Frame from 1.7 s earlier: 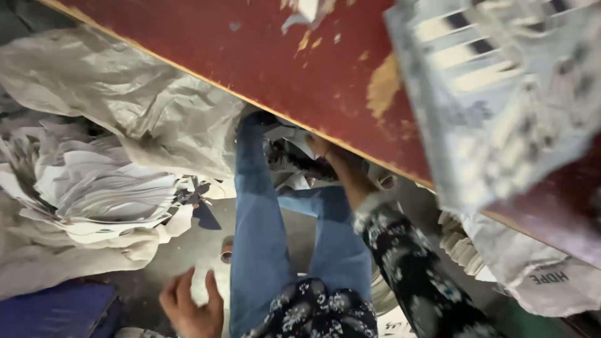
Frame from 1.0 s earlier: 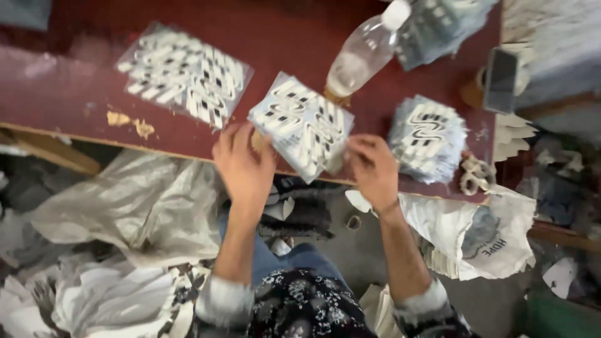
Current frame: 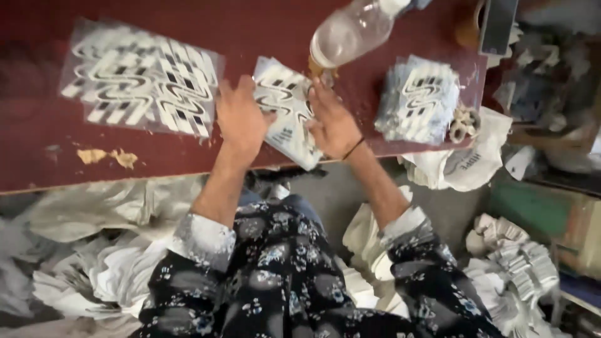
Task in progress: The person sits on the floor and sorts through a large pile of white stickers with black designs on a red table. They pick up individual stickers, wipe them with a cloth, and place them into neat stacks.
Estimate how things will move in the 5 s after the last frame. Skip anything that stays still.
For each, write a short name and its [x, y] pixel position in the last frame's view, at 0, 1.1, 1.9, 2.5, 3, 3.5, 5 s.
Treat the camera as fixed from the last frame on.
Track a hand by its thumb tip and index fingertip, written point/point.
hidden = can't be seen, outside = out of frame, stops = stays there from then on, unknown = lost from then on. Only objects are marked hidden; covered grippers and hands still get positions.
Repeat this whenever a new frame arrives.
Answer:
small grey wiping cloth: hidden [349, 135] hidden hidden [332, 152] hidden [326, 135]
clear sticker sheet with black and white design: [291, 111] [170, 76] hidden hidden hidden hidden hidden
clear sticker sheet with black and white design: hidden [289, 109] [293, 104] [296, 106] [207, 88] [152, 84] hidden
clear sticker sheet with black and white design: hidden hidden hidden hidden [297, 115] [294, 112] [293, 139]
left hand: [276, 124]/[254, 93] [165, 78]/[106, 73] [277, 116]/[255, 98] [277, 101]/[252, 80] [154, 102]/[110, 82] [273, 112]/[248, 86] [198, 109]/[194, 109]
right hand: [313, 128]/[310, 101] [367, 133]/[365, 125] [288, 148]/[297, 98] [287, 194]/[290, 147] [339, 154]/[346, 141] [312, 141]/[312, 113] [341, 139]/[340, 128]

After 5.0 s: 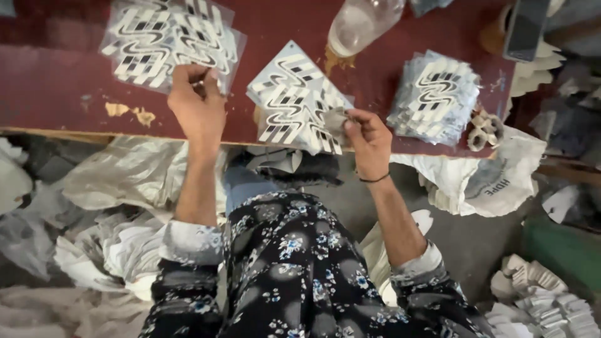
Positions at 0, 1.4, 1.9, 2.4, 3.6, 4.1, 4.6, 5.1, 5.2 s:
small grey wiping cloth: [335, 120] [291, 116] [298, 122] [321, 152] hidden [339, 148] hidden hidden hidden
clear sticker sheet with black and white design: [299, 115] [196, 58] [196, 58] hidden hidden hidden hidden hidden hidden
clear sticker sheet with black and white design: hidden [306, 90] [303, 88] [301, 103] [192, 54] [192, 54] hidden hidden hidden
clear sticker sheet with black and white design: hidden hidden hidden hidden [309, 90] [296, 102] [175, 50] hidden hidden
left hand: [214, 74]/[210, 73] [289, 105]/[266, 80] [287, 102]/[265, 79] [266, 100]/[256, 82] [284, 96]/[266, 74] [247, 94]/[246, 84] [281, 93]/[266, 68] stops
right hand: [350, 125]/[350, 115] [301, 148]/[305, 103] [299, 160]/[311, 113] [327, 161]/[317, 146] [305, 160]/[318, 125] [343, 156]/[340, 137] [292, 172]/[293, 122] [299, 147]/[310, 97] [298, 142]/[314, 101]

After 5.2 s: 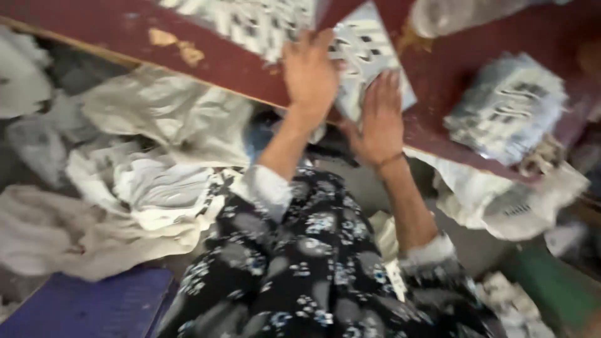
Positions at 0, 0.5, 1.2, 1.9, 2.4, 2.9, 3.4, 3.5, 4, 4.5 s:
small grey wiping cloth: hidden [383, 154] [400, 134] [375, 115] [357, 102] [362, 131] hidden hidden hidden [392, 97]
clear sticker sheet with black and white design: [366, 60] [369, 73] [295, 43] outside hidden hidden hidden hidden hidden hidden
clear sticker sheet with black and white design: hidden hidden [366, 77] [366, 66] [364, 63] [359, 74] [249, 15] stops
clear sticker sheet with black and white design: hidden hidden hidden hidden hidden hidden [365, 71] [362, 67] [366, 58] [363, 75]
left hand: [340, 62]/[331, 34] [338, 63]/[331, 31] [237, 22]/[208, 10] [341, 68]/[335, 37] [330, 55]/[327, 35] [304, 51]/[306, 39] [335, 63]/[325, 35] [336, 66]/[327, 37] [330, 62]/[325, 39] [329, 61]/[324, 40]
right hand: [343, 122]/[374, 81] [388, 160]/[383, 149] [407, 143]/[410, 126] [337, 144]/[355, 81] [325, 171]/[337, 112] [380, 142]/[374, 133] [344, 148]/[362, 100] [342, 133]/[381, 84] [326, 123]/[353, 71] [356, 136]/[399, 96]

